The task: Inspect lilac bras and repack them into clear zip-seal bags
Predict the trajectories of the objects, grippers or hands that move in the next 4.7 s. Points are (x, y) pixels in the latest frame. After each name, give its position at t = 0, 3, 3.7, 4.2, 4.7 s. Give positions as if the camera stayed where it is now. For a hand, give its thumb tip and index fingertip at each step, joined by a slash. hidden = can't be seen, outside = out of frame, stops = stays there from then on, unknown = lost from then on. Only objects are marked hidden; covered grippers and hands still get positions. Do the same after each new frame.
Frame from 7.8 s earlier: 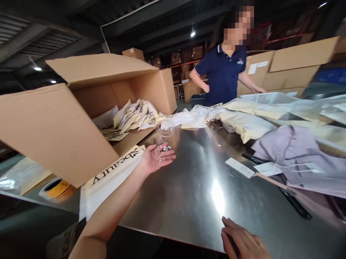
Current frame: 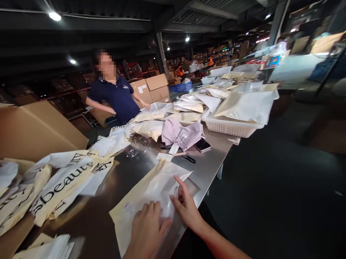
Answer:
cream and clear zip-seal bag: (149, 201) (125, 214) (124, 221) stops
left hand: (160, 212)/(158, 208) outside (126, 202)/(124, 205) outside (54, 250)/(40, 248)
right hand: (172, 196)/(174, 177) (155, 222)/(144, 207) (163, 185)/(160, 187) (191, 150)/(193, 155) (194, 155)/(195, 151)

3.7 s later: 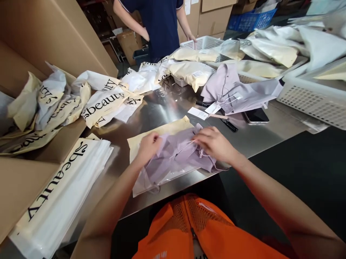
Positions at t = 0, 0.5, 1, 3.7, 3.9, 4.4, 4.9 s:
lilac bra: (178, 153) (175, 149) (175, 147) (176, 151) (176, 151) (177, 143) (178, 139)
left hand: (157, 139)/(154, 140) (101, 159)/(91, 162) (104, 147)/(95, 142) (189, 174)/(179, 163) (179, 158)/(178, 157) (87, 142)/(81, 145) (145, 121)/(146, 121)
right hand: (198, 139)/(193, 140) (250, 115)/(245, 122) (247, 123)/(252, 119) (222, 115)/(239, 110) (185, 134)/(189, 134) (251, 72)/(256, 77) (244, 68)/(243, 67)

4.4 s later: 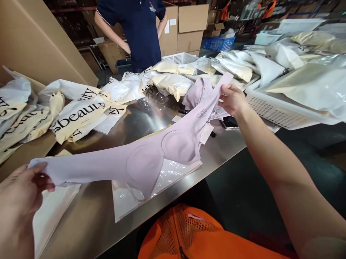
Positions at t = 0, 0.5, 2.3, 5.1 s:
cream and clear zip-seal bag: (154, 176) (154, 176) (150, 163) (126, 181)
lilac bra: (162, 153) (163, 148) (203, 96) (185, 185)
left hand: (55, 162)/(45, 166) (127, 132)/(128, 133) (145, 187)/(151, 185) (118, 158)/(149, 141)
right hand: (221, 86)/(225, 90) (215, 82)/(215, 82) (233, 75)/(214, 93) (167, 167)/(156, 163)

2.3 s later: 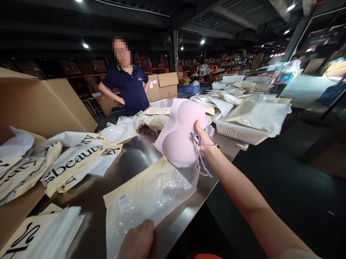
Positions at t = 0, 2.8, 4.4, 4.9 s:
cream and clear zip-seal bag: (147, 201) (135, 199) (156, 174) (155, 174)
lilac bra: (181, 133) (182, 211) hidden (156, 177)
left hand: (144, 234)/(151, 232) (121, 193)/(146, 174) (135, 217)/(143, 187) (131, 218)/(132, 195)
right hand: (195, 120)/(187, 130) (164, 194)/(154, 194) unknown

